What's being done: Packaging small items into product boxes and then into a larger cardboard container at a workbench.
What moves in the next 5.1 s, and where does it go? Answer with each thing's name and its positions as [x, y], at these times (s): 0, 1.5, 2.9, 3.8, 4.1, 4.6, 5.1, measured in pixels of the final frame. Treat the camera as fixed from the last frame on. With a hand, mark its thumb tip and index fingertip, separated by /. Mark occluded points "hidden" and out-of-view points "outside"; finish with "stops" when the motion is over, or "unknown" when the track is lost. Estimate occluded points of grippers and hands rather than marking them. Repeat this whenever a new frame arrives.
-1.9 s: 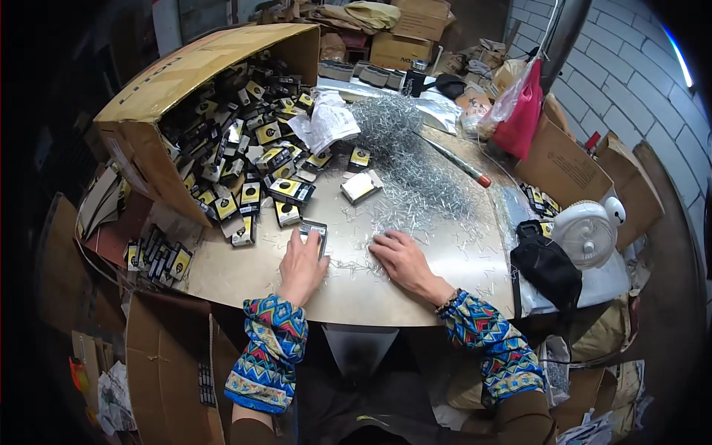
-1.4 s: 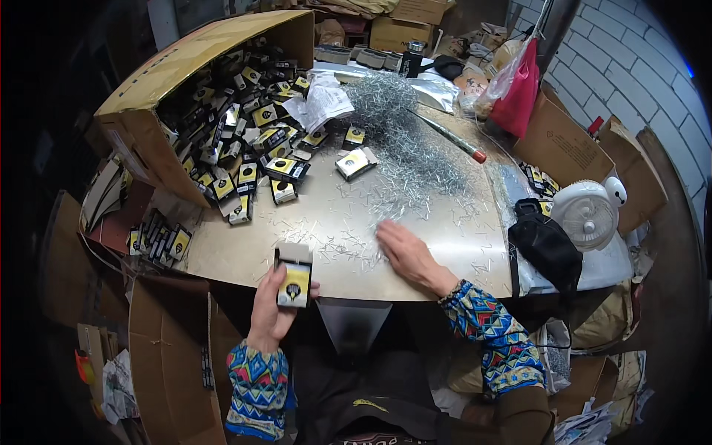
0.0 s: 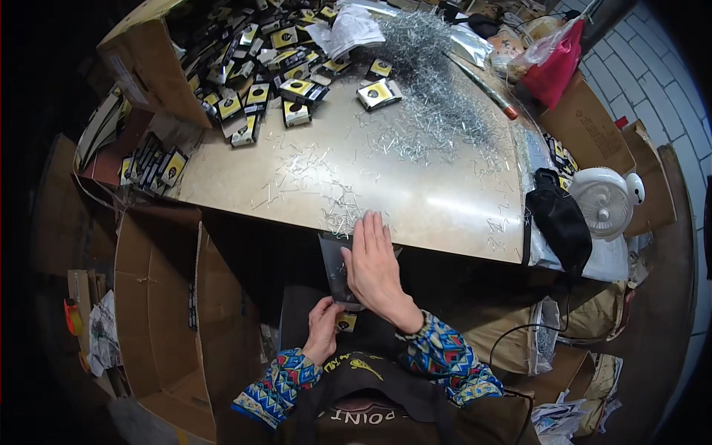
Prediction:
black and yellow paper clip box: [346, 322] [340, 289] [336, 276] [363, 259] [365, 206] [180, 167] [180, 167]
black and yellow paper clip box: [245, 129] [245, 129] [245, 129] [245, 129] [245, 129] [248, 121] [252, 113]
left hand: [339, 305]/[340, 299] [348, 303]/[325, 262] [360, 281]/[331, 253] [367, 274]/[344, 239] [371, 212]/[360, 190] [232, 132]/[236, 115] [243, 128]/[246, 100]
right hand: [345, 249]/[361, 220] [363, 280]/[362, 276] [350, 276]/[347, 256] [396, 249]/[393, 236] [386, 213]/[384, 192] [390, 170]/[388, 155] [354, 199]/[349, 172]

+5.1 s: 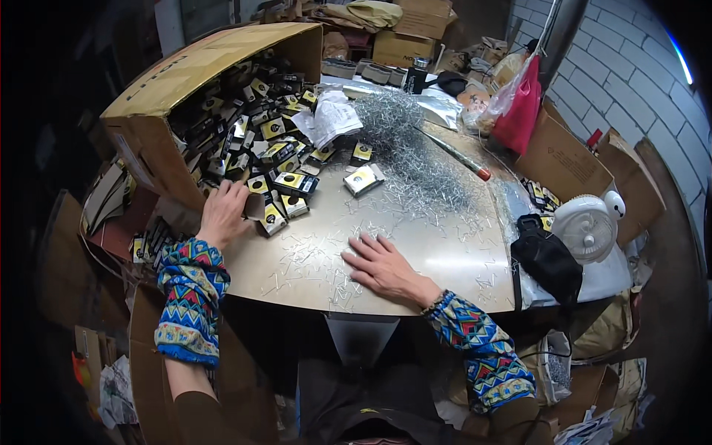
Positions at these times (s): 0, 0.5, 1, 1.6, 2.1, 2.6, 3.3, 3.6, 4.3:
black and yellow paper clip box: [254, 206] [277, 301] [336, 377] [360, 385] [355, 376] [341, 367] [351, 353] [350, 340] [353, 345]
left hand: [247, 218]/[247, 193] [260, 284]/[276, 287] [335, 364]/[334, 357] [355, 370]/[352, 364] [366, 381]/[341, 358] [354, 381]/[328, 348] [361, 361]/[336, 327] [361, 355]/[336, 322] [364, 349]/[339, 321]
right hand: [352, 278]/[346, 255] [341, 280]/[336, 264] [354, 251]/[351, 234] [336, 310]/[339, 289] [363, 363]/[354, 352] [359, 373]/[360, 367] [367, 341]/[364, 327] [368, 338]/[368, 323] [357, 338]/[356, 321]

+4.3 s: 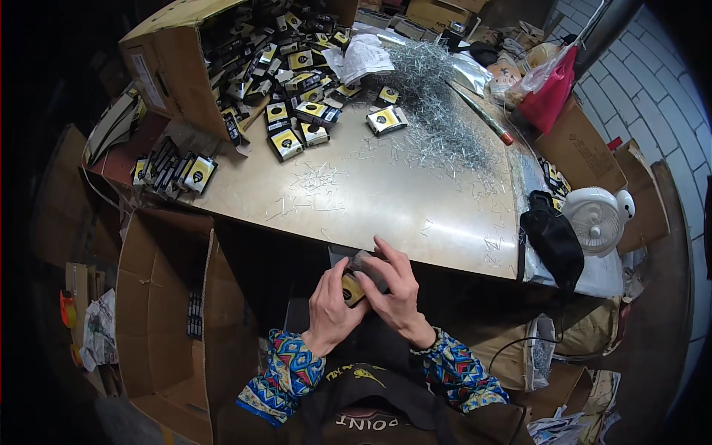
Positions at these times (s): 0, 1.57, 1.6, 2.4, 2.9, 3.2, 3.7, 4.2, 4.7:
black and yellow paper clip box: [354, 286] [348, 287] [348, 287] [398, 226] [286, 193] [215, 178] [220, 185] stops
black and yellow paper clip box: [317, 112] [317, 112] [317, 112] [317, 112] [317, 112] [317, 112] [317, 113] [344, 145] [353, 166]
left hand: [365, 293]/[345, 257] [360, 292]/[340, 271] [362, 292]/[341, 271] [377, 276]/[350, 233] [279, 194]/[276, 181] [253, 163]/[249, 145] [331, 131]/[334, 119] [320, 150]/[329, 111] [336, 166]/[339, 145]
right hand: [360, 278]/[363, 259] [359, 289]/[357, 279] [360, 290]/[358, 280] [420, 231]/[414, 212] [348, 212]/[344, 195] [400, 154]/[411, 143] [413, 181]/[416, 167] [414, 207]/[419, 186] [367, 174]/[370, 152]

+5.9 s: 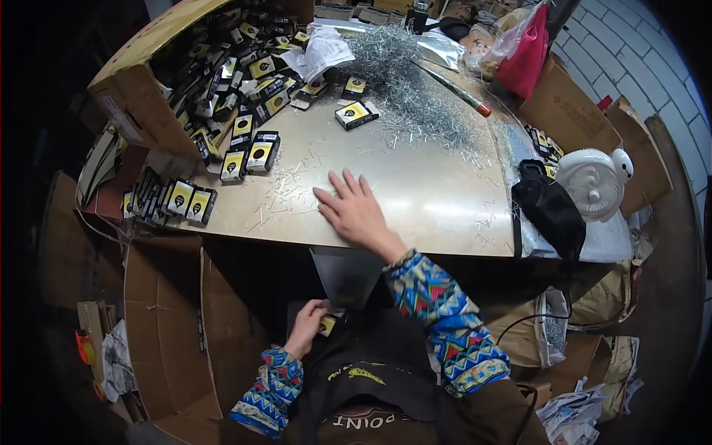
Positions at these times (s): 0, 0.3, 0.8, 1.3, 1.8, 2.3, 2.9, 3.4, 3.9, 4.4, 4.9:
black and yellow paper clip box: [327, 324] [346, 326] [341, 315] [333, 304] [335, 288] [334, 279] [340, 286] [331, 283] [329, 277] [331, 278] [335, 272]
left hand: [323, 309]/[326, 304] [340, 312]/[342, 307] [354, 328]/[333, 301] [352, 313]/[318, 277] [352, 299]/[326, 264] [350, 292]/[318, 254] [357, 294]/[319, 260] [347, 294]/[310, 257] [351, 292]/[308, 249] [350, 293]/[316, 251] [351, 286]/[316, 245]
right hand: [322, 209]/[319, 187] [326, 266]/[324, 240] [347, 326]/[340, 317] [352, 298]/[348, 285] [349, 283]/[344, 268] [347, 287]/[342, 269] [343, 283]/[345, 268] [345, 277]/[350, 261] [351, 277]/[345, 264] [349, 266]/[347, 247] [365, 257]/[362, 246]

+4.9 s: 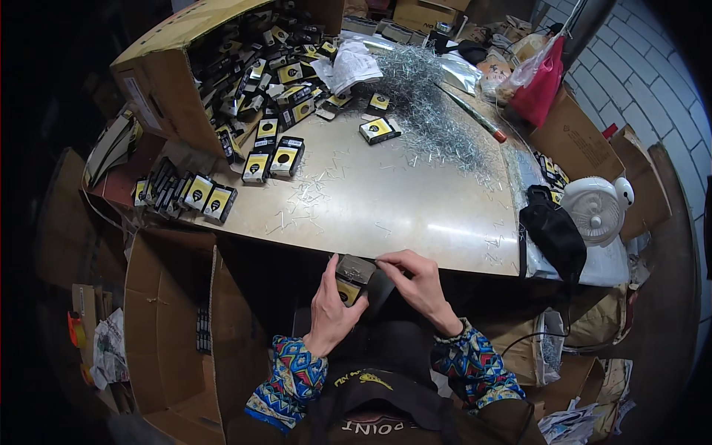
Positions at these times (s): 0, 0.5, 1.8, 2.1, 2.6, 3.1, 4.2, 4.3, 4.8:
black and yellow paper clip box: [352, 281] [355, 291] [384, 243] [228, 201] [214, 198] stops
black and yellow paper clip box: [286, 158] [286, 158] [286, 158] [286, 158] [286, 158] [300, 167] [289, 192] [291, 197] [302, 271]
left hand: [364, 297]/[333, 254] [372, 299]/[350, 270] [375, 253]/[359, 228] [233, 206]/[218, 206] [272, 178]/[259, 159] [300, 186]/[285, 163] [301, 206]/[275, 179] [304, 212]/[279, 185] [295, 255]/[309, 253]
right hand: [382, 269]/[379, 258] [359, 293]/[360, 273] [402, 244]/[402, 223] [362, 238]/[360, 220] [407, 167]/[412, 157] [428, 151]/[438, 141] [403, 188]/[405, 176] [402, 191]/[403, 178] [408, 212]/[405, 197]

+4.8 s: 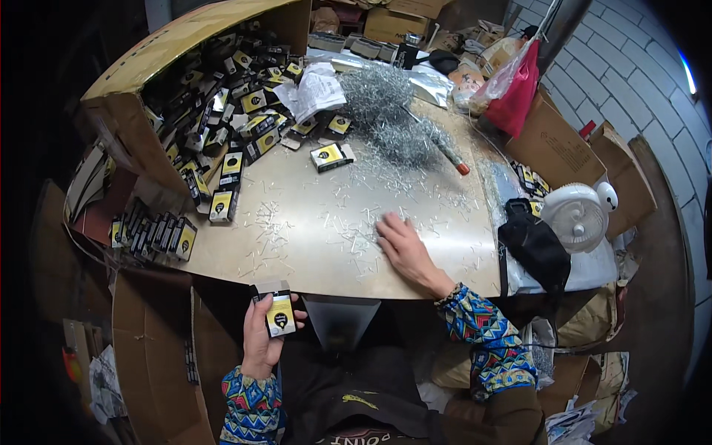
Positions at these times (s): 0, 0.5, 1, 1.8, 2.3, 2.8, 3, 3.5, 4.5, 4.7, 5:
black and yellow paper clip box: [277, 311] [325, 366] [340, 363] [323, 367] [331, 327] [327, 328] [331, 326] [325, 321] stops
left hand: [269, 295]/[283, 291] [324, 351]/[324, 347] [337, 355]/[335, 345] [334, 374]/[313, 351] [344, 343]/[313, 311] [345, 332]/[319, 306] [346, 334]/[315, 300] [341, 335]/[313, 299] [341, 327]/[317, 296] stops
right hand: [381, 240]/[377, 224] [327, 277]/[333, 250] [357, 319]/[346, 300] [347, 365]/[337, 354] [357, 314]/[355, 309] [336, 334]/[329, 315] [337, 339]/[328, 315] [348, 314]/[345, 304] [337, 317]/[331, 298] [337, 325]/[333, 303] [332, 327]/[329, 307]

